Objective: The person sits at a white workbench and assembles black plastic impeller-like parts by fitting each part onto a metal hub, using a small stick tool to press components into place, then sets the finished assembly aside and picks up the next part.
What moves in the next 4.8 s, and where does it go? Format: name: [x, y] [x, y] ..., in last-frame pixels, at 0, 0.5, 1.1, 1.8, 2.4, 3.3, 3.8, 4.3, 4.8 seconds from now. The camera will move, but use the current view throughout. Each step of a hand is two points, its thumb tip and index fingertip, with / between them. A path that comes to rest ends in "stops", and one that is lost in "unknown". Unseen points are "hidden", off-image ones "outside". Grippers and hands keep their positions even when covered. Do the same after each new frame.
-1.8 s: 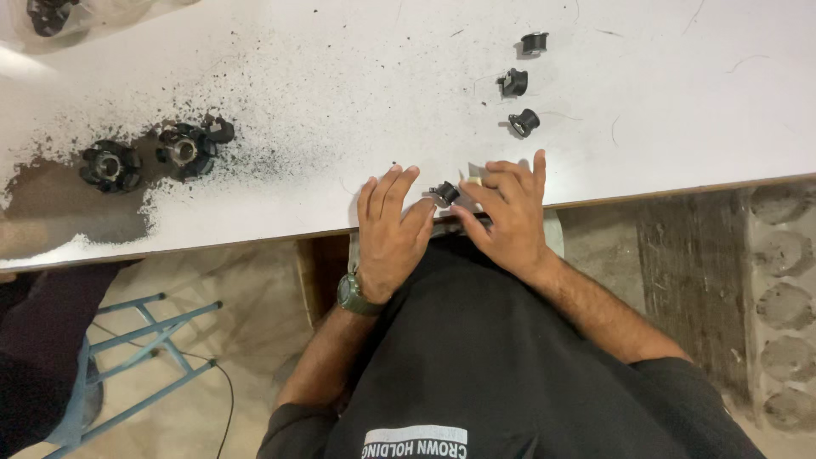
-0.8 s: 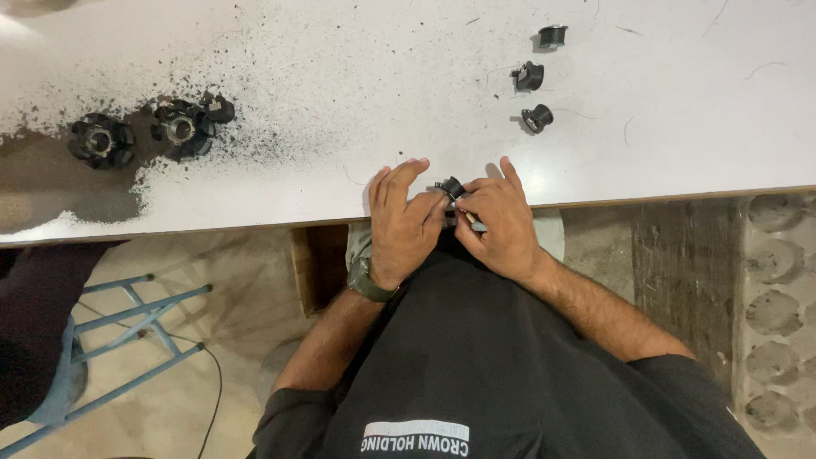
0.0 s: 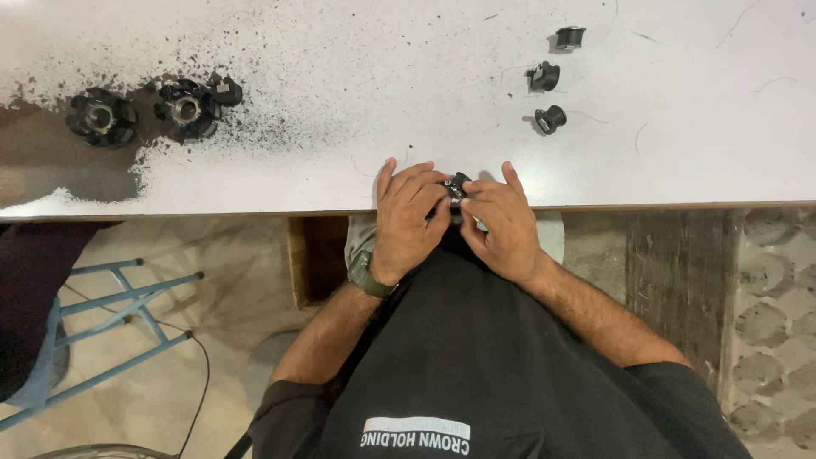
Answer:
small black bobbin: [456, 186] [455, 181] [455, 186] [454, 188] [460, 189] [591, 112] stops
small black bobbin: [227, 92] [227, 92] [227, 92] [227, 92] [227, 92] [242, 80] [455, 177] stops
small taped blade tool: [478, 223] [479, 174] [471, 165] [473, 161] [476, 221] [482, 174] [478, 157] [467, 153] [484, 174]
left hand: [444, 200]/[445, 195] [441, 193]/[433, 177] [431, 196]/[432, 192] [433, 194]/[427, 194] [445, 199]/[436, 202] [261, 76]/[232, 78] [466, 189]/[444, 167] [438, 198]/[452, 179] [439, 192]/[437, 180]
right hand: [466, 209]/[467, 208] [485, 194]/[476, 184] [454, 201]/[464, 178] [458, 203]/[462, 175] [465, 213]/[464, 206] [484, 179]/[489, 164] [483, 191]/[471, 166] [449, 199]/[457, 164] [476, 193]/[478, 183]

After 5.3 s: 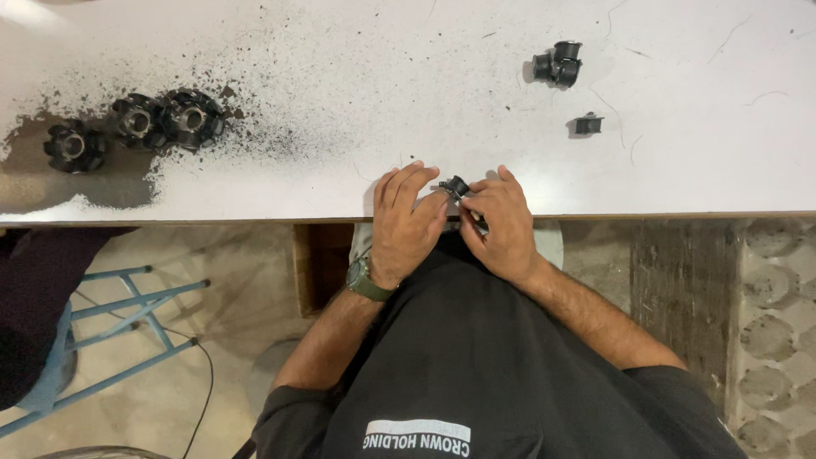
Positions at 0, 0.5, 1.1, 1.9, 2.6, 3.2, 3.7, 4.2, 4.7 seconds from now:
small taped blade tool: [476, 218] [472, 221] [472, 228] [472, 164] [449, 176] [454, 175] [459, 172] [468, 201] [477, 222]
left hand: [441, 204]/[442, 196] [444, 200]/[441, 197] [441, 206]/[441, 200] [428, 196]/[428, 181] [428, 191]/[428, 183] [424, 204]/[423, 198] [434, 199]/[434, 191] [443, 202]/[435, 202] [443, 206]/[437, 205]
right hand: [464, 211]/[466, 202] [460, 213]/[463, 206] [460, 215]/[461, 213] [454, 207]/[461, 177] [442, 215]/[446, 190] [443, 213]/[452, 189] [448, 213]/[455, 187] [467, 214]/[468, 204] [465, 214]/[466, 205]

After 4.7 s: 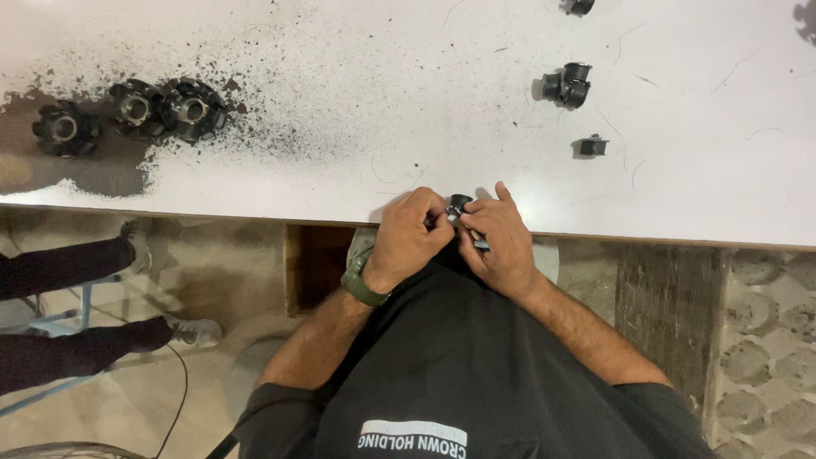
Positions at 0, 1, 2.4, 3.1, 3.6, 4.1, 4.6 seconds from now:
small black bobbin: [593, 147] [567, 104] hidden hidden hidden hidden hidden
small black bobbin: [574, 93] [562, 71] hidden hidden hidden hidden hidden
small taped blade tool: [474, 235] [624, 186] [442, 208] [510, 192] [527, 190] [507, 200] [479, 194]
black spoked ring with metal hub: [136, 107] [136, 107] [156, 103] [397, 109] [411, 108] stops
black spoked ring with metal hub: [192, 110] [192, 110] [206, 112] [514, 15] stops
black spoked ring with metal hub: [66, 129] [66, 129] [92, 108] [404, 170] [401, 173] [456, 204] [452, 200]
left hand: [442, 216]/[436, 215] [577, 113]/[584, 53] [209, 81]/[149, 65] [409, 140]/[352, 78] [412, 224]/[384, 130] [464, 241]/[453, 167] [418, 209]/[408, 206]
right hand: [463, 226]/[465, 218] [618, 192]/[641, 181] [446, 215]/[449, 212] [512, 201]/[513, 201] [528, 201]/[527, 197] [509, 210]/[526, 197] [475, 196]/[484, 188]

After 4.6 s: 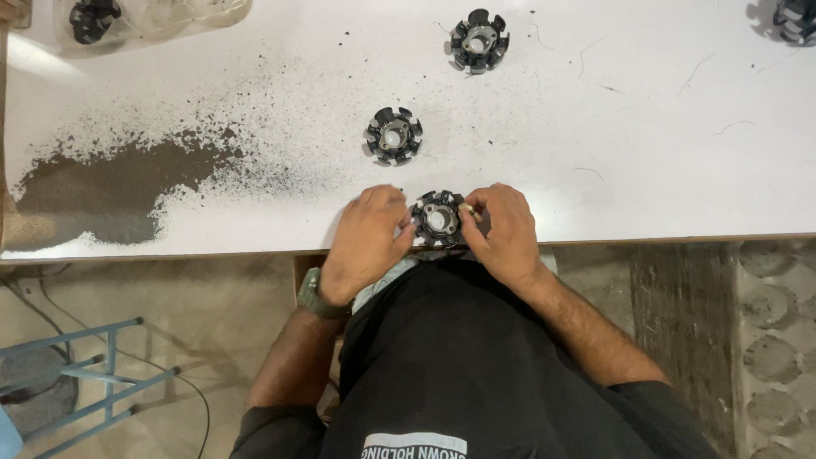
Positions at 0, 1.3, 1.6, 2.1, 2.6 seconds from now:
small taped blade tool: [468, 209] [479, 223] [474, 228] stops
left hand: [411, 229]/[401, 227] [452, 227]/[444, 207] [442, 221]/[440, 211] [448, 223]/[446, 216] [446, 216]/[441, 215]

